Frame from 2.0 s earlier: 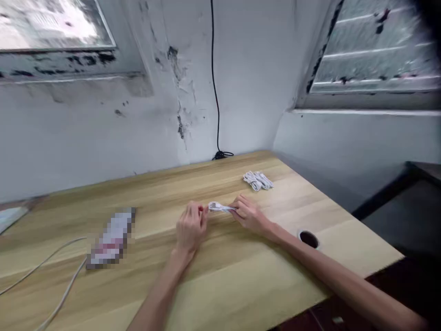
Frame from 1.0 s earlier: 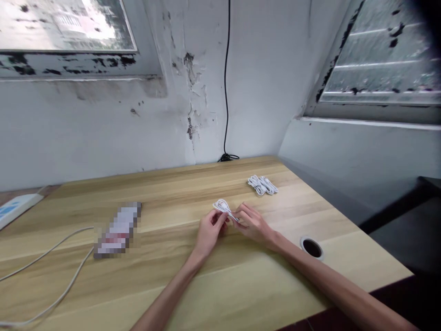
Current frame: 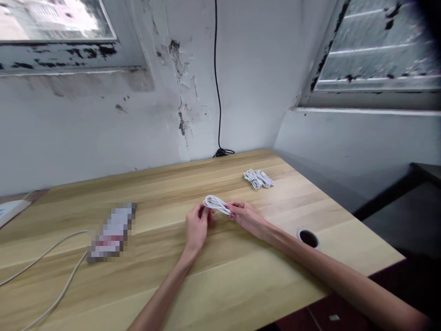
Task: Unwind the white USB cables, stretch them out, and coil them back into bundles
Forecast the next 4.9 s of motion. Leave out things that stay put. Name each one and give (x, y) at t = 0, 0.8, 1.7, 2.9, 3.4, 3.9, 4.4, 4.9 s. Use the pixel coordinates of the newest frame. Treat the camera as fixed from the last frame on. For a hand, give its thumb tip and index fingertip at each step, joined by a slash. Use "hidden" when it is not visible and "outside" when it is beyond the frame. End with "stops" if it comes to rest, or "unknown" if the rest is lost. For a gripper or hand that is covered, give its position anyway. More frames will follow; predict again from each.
white USB cable: (218, 205) (222, 209) (219, 218) (218, 206) (210, 214) (207, 210) (205, 219) (207, 214)
small thin cable tie: hidden (213, 206) (203, 206) hidden hidden hidden hidden hidden
left hand: (211, 205)/(212, 210) (215, 208)/(216, 215) (203, 206)/(203, 207) (207, 204)/(210, 206) (166, 199)/(168, 201) (156, 196)/(162, 210) (148, 198)/(154, 205) (162, 208)/(166, 205)
right hand: (228, 207)/(226, 209) (227, 219)/(229, 218) (227, 219)/(227, 220) (227, 212)/(227, 210) (228, 206)/(228, 210) (234, 200)/(230, 204) (231, 203)/(227, 207) (234, 199)/(230, 205)

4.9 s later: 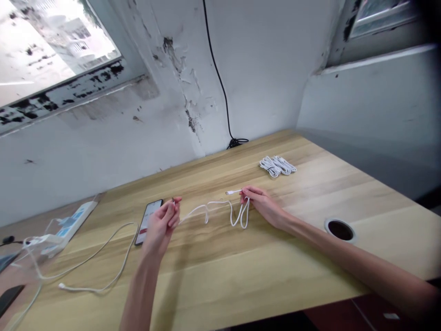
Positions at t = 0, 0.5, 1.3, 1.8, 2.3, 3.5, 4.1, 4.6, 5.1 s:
white USB cable: (219, 207) (220, 224) (238, 232) (240, 230) (218, 234) (231, 267) (231, 245) (228, 230) (221, 222)
left hand: (176, 204)/(181, 201) (188, 252)/(193, 252) (222, 229)/(220, 230) (221, 230)/(221, 228) (124, 258)/(132, 251) (92, 264)/(100, 259) (237, 233)/(237, 246) (204, 209)/(213, 217) (194, 197)/(202, 205)
right hand: (245, 191)/(242, 196) (249, 189)/(249, 192) (244, 208)/(246, 212) (245, 212)/(246, 212) (271, 169)/(278, 184) (340, 162)/(338, 177) (239, 180)/(243, 195) (247, 199)/(249, 203) (247, 253)/(246, 251)

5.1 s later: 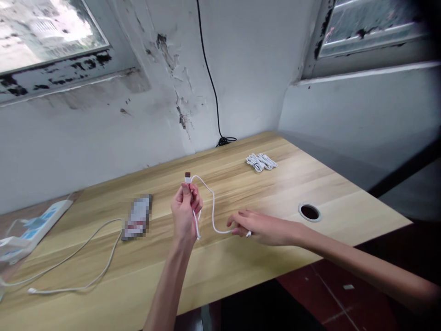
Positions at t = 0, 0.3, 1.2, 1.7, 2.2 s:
left hand: (189, 183)/(196, 192) (196, 188)/(200, 197) (203, 191)/(207, 194) (212, 190)/(214, 197) (198, 201)/(202, 203)
right hand: (236, 233)/(234, 233) (228, 222)/(240, 229) (225, 206)/(218, 206) (225, 212)/(216, 202) (222, 187)/(220, 199)

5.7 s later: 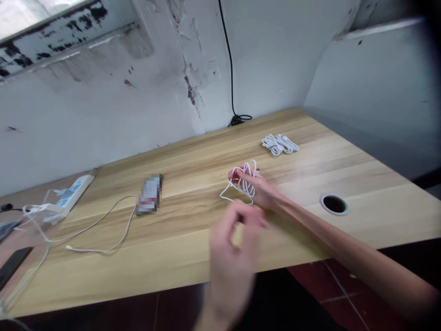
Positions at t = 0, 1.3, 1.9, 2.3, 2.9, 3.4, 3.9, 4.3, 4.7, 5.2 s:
white USB cable: (242, 182) (244, 175) (248, 174) (245, 174) (242, 178) (246, 177) (245, 179) (251, 177) stops
left hand: (232, 205)/(235, 209) (222, 179)/(222, 178) (218, 179)/(219, 177) (216, 180)/(219, 176) (217, 179)/(218, 174) (235, 188)/(234, 189) (238, 186)/(231, 186) (239, 188)/(238, 207) (239, 186)/(240, 194) (238, 185)/(235, 184)
right hand: (239, 171)/(238, 175) (244, 165)/(245, 167) (247, 163)/(251, 161) (242, 165)/(239, 168) (238, 169)/(233, 173) (241, 166)/(237, 173) (236, 174)/(239, 175) (242, 162)/(251, 174) (241, 166)/(247, 174) (245, 162)/(245, 171)

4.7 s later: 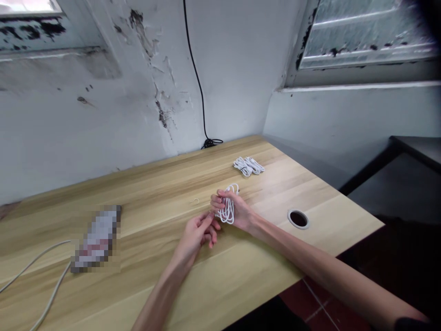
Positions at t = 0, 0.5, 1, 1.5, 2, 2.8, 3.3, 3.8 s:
white USB cable: (227, 205) (227, 204) (219, 211) (219, 211) (219, 210) (206, 226) stops
left hand: (216, 214)/(218, 223) (215, 214)/(213, 211) (210, 213)/(209, 207) (210, 212)/(212, 209) (213, 215)/(210, 208) (209, 210)/(207, 221) (206, 208)/(202, 210) (208, 211)/(205, 222)
right hand: (218, 192)/(224, 200) (221, 188)/(221, 197) (212, 197)/(211, 207) (207, 213)/(206, 226) (213, 235)/(223, 226) (201, 241)/(219, 242) (206, 236)/(199, 217) (205, 234)/(206, 230)

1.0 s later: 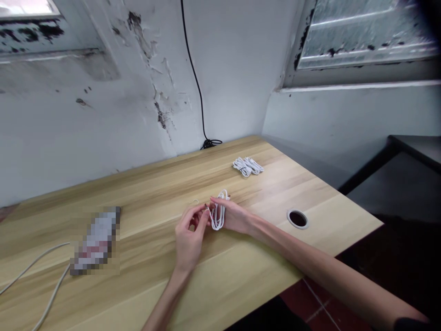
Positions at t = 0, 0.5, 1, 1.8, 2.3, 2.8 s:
white USB cable: (218, 211) (218, 211) (218, 210) (206, 227) stops
left hand: (209, 213)/(209, 208) (209, 213)/(211, 209) (212, 215)/(209, 209) (208, 211)/(206, 222) (205, 209)/(201, 211) (208, 212)/(204, 223)
right hand: (211, 197)/(210, 208) (207, 214)/(205, 227) (212, 236)/(223, 227) (200, 242)/(218, 243) (205, 237)/(199, 218) (205, 235)/(206, 231)

